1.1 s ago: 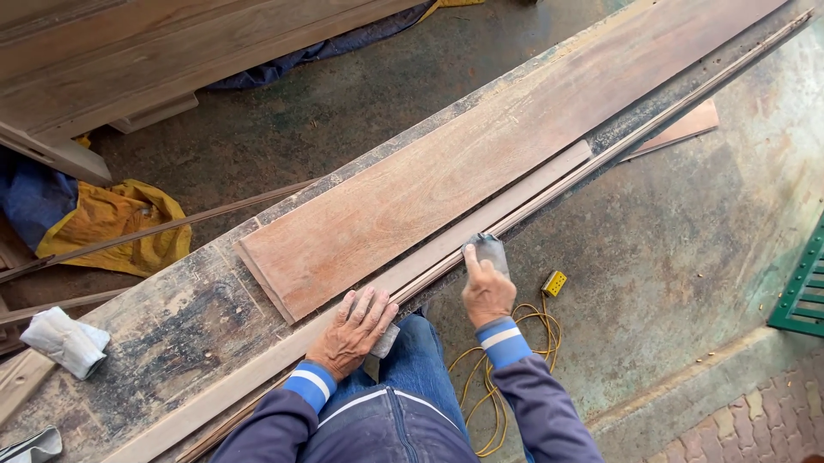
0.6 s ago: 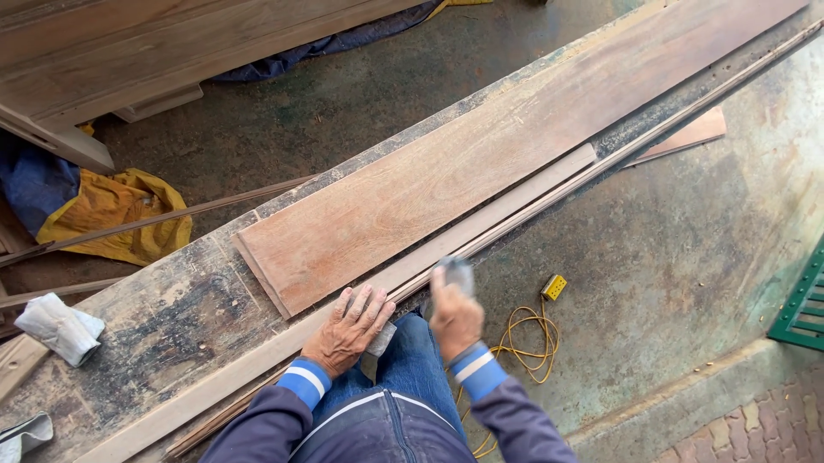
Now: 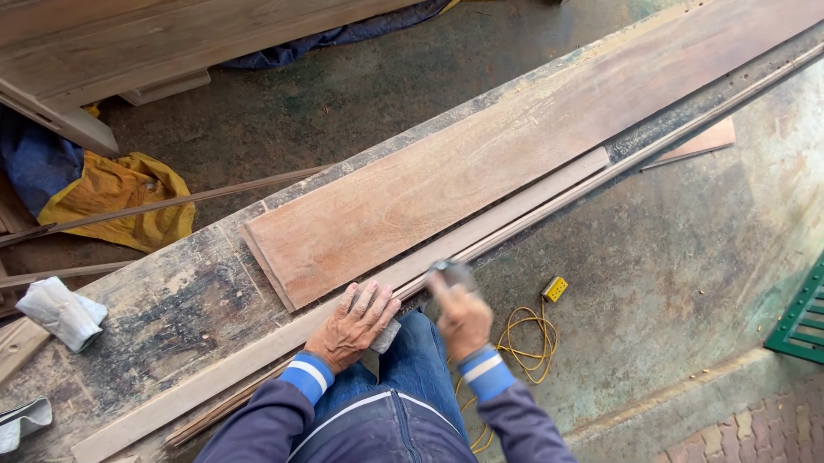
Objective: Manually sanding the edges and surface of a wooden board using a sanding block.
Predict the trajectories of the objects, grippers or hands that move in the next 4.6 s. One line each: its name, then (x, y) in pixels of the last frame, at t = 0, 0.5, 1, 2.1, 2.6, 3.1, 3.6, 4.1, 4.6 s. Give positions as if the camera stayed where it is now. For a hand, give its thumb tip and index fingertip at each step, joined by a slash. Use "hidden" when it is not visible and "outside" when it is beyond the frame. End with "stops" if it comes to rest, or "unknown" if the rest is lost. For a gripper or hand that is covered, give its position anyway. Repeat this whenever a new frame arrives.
dark grey sanding block: (453, 275) (488, 257) (470, 274) (446, 296) (439, 285) (490, 263) (478, 271) (442, 292) (443, 286)
right hand: (451, 295)/(433, 271) (481, 281)/(470, 251) (463, 285)/(462, 263) (445, 309)/(437, 283) (438, 304)/(415, 283) (479, 289)/(462, 262) (468, 291)/(454, 264) (438, 312)/(423, 285) (447, 308)/(424, 283)

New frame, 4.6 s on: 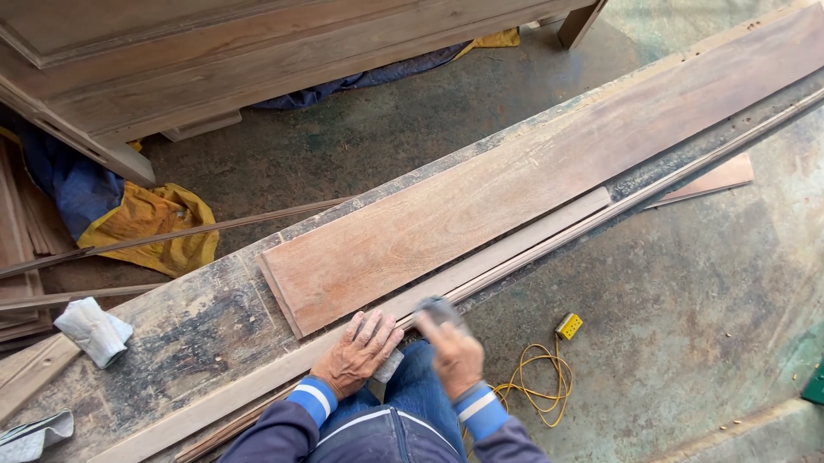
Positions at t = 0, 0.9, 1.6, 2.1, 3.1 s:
dark grey sanding block: (440, 314) (462, 303) (470, 287) (467, 292) (462, 308)
light grey folded sandpaper piece: (388, 365) (387, 366) (383, 365) (253, 435) (281, 432)
left hand: (378, 357)/(400, 329) (378, 355)/(398, 328) (370, 361)/(382, 328) (234, 422)/(262, 386) (268, 419)/(293, 391)
right hand: (444, 335)/(422, 310) (462, 324)/(442, 298) (466, 313)/(450, 288) (464, 318)/(448, 292) (447, 325)/(438, 301)

